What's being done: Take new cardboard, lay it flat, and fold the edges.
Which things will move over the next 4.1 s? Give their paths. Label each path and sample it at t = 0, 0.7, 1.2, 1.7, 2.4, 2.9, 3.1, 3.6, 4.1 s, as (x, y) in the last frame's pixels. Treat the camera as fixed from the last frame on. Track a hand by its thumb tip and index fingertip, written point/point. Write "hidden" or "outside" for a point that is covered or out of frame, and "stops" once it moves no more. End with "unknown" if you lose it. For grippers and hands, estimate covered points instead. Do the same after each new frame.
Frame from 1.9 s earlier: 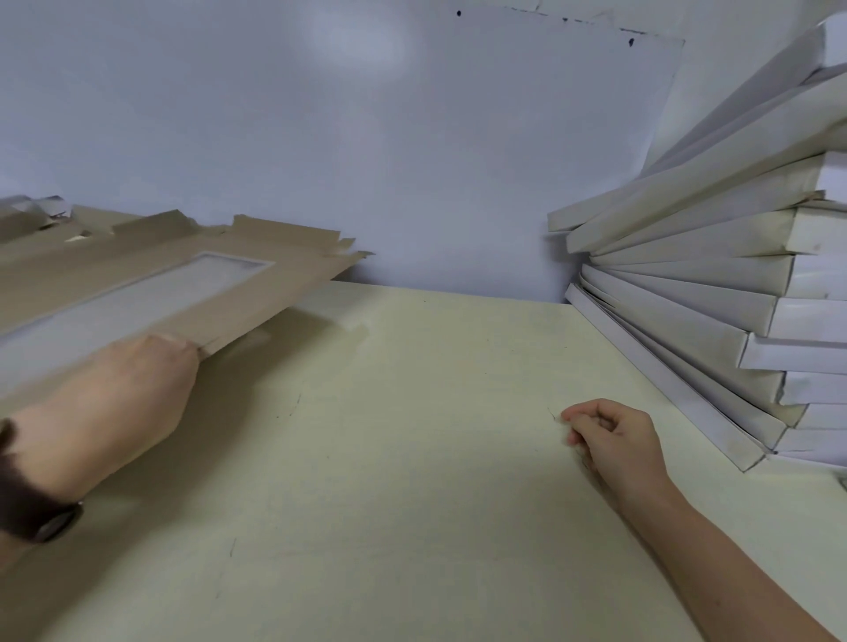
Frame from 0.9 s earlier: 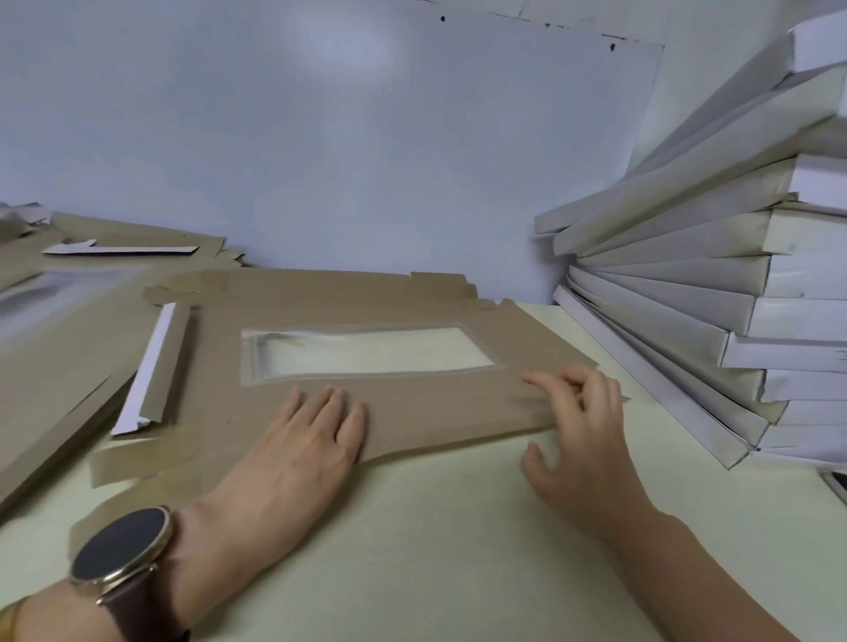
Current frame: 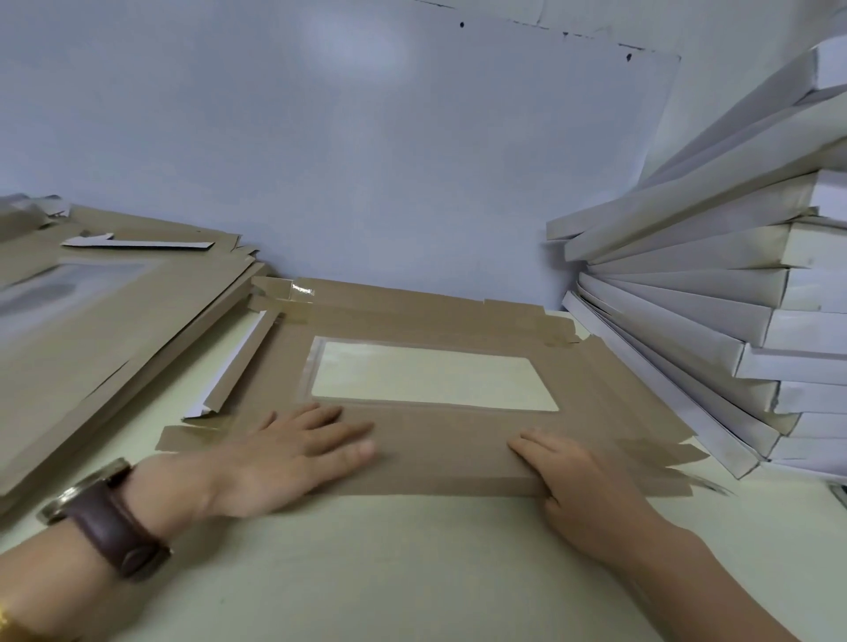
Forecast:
left hand: (370, 449)/(374, 417) (270, 391)/(237, 394) (264, 498)/(307, 414) (277, 444)/(301, 422) (292, 397)/(234, 410) (297, 383)/(261, 367) (299, 400)/(316, 330) (400, 405)/(410, 368) (392, 417)/(395, 378)
right hand: (557, 486)/(516, 448) (544, 486)/(509, 453) (543, 473)/(506, 450) (566, 469)/(536, 468) (549, 437)/(582, 434) (538, 416)/(561, 406) (536, 409)/(544, 383) (407, 418)/(425, 375) (379, 433)/(404, 392)

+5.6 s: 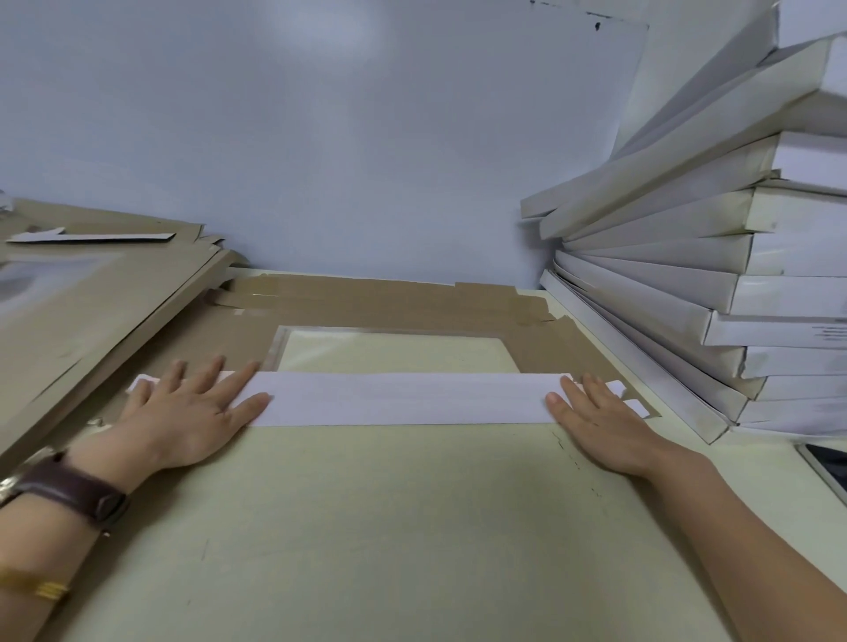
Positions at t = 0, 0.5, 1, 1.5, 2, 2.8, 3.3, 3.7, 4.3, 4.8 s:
left hand: (262, 396)/(256, 356) (242, 372)/(230, 346) (248, 395)/(231, 332) (227, 419)/(213, 399) (375, 479)/(358, 415) (358, 502)/(366, 413) (304, 459)/(314, 393) (283, 434)/(267, 378) (293, 433)/(303, 400) (334, 478)/(347, 446)
right hand: (551, 397)/(563, 374) (566, 388)/(571, 392) (570, 402)/(574, 353) (590, 410)/(603, 385) (479, 464)/(489, 419) (475, 477)/(479, 405) (558, 466)/(572, 404) (582, 466)/(597, 407) (574, 467)/(584, 407) (509, 470)/(492, 451)

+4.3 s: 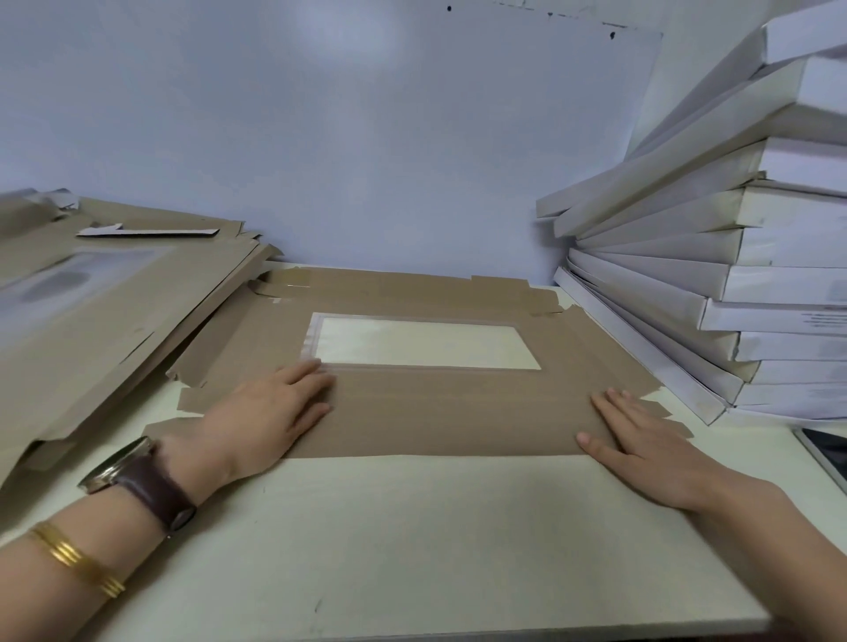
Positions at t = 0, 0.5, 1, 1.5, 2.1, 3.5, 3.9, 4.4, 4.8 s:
left hand: (332, 399)/(338, 374) (369, 436)/(378, 413) (354, 419)/(376, 382) (355, 411)/(380, 367) (356, 388)/(391, 374) (301, 397)/(303, 358) (259, 385)/(258, 353) (251, 378)/(242, 341) (333, 409)/(335, 362)
right hand: (580, 437)/(592, 389) (521, 437)/(506, 423) (535, 437)/(489, 396) (524, 406)/(494, 370) (501, 388)/(487, 357) (562, 404)/(577, 375) (592, 404)/(602, 401) (595, 408)/(610, 365) (558, 415)/(562, 357)

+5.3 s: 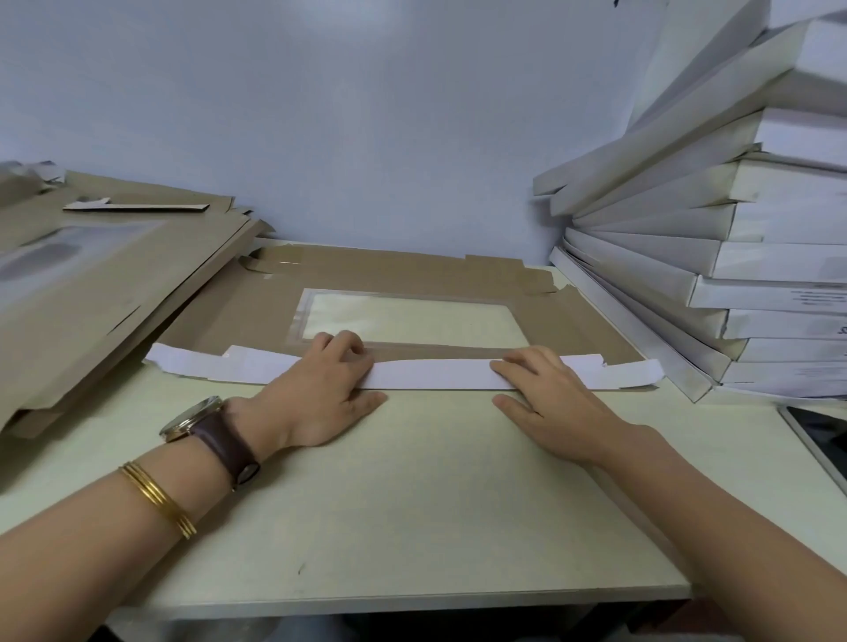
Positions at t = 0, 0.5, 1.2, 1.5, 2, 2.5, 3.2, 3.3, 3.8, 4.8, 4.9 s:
left hand: (386, 389)/(373, 375) (385, 364)/(376, 375) (409, 368)/(397, 367) (381, 358)/(354, 370) (280, 354)/(258, 368) (254, 335)/(219, 365) (235, 324)/(202, 351) (221, 346)/(212, 350) (382, 355)/(394, 327) (313, 357)/(320, 328) (302, 356)/(310, 327)
right hand: (498, 390)/(491, 361) (497, 369)/(503, 387) (414, 374)/(417, 362) (474, 369)/(495, 379) (572, 371)/(600, 387) (583, 370)/(604, 379) (578, 372)/(614, 383) (573, 373)/(602, 376) (424, 361)/(426, 332) (519, 373)/(520, 347) (533, 373)/(531, 347)

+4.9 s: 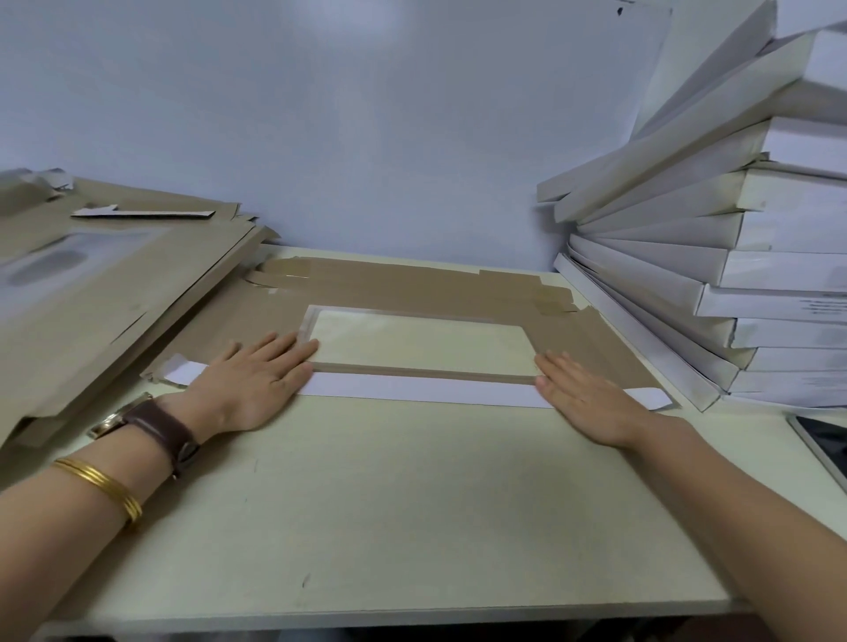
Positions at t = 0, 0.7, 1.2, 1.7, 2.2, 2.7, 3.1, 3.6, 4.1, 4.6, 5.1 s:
brown cardboard box blank with window: (420, 343) (418, 343) (419, 343) (427, 337) (423, 331) (422, 341) (427, 350) (405, 386) (423, 361) (430, 330) (426, 329)
left hand: (306, 363)/(315, 334) (242, 359)/(250, 329) (245, 359)/(251, 330) (275, 343)/(271, 332) (434, 375)/(425, 347) (444, 396)/(406, 352) (390, 410)/(392, 352) (297, 403)/(368, 365) (387, 391)/(387, 363) (350, 419)/(362, 380) (312, 377)/(349, 379)
right hand: (539, 381)/(536, 354) (563, 382)/(558, 357) (563, 383)/(557, 357) (560, 384)/(562, 359) (515, 383)/(536, 392) (415, 418)/(454, 448) (448, 380)/(449, 385) (490, 414)/(477, 351) (471, 398)/(495, 356) (450, 357)/(483, 356) (547, 420)/(537, 402)

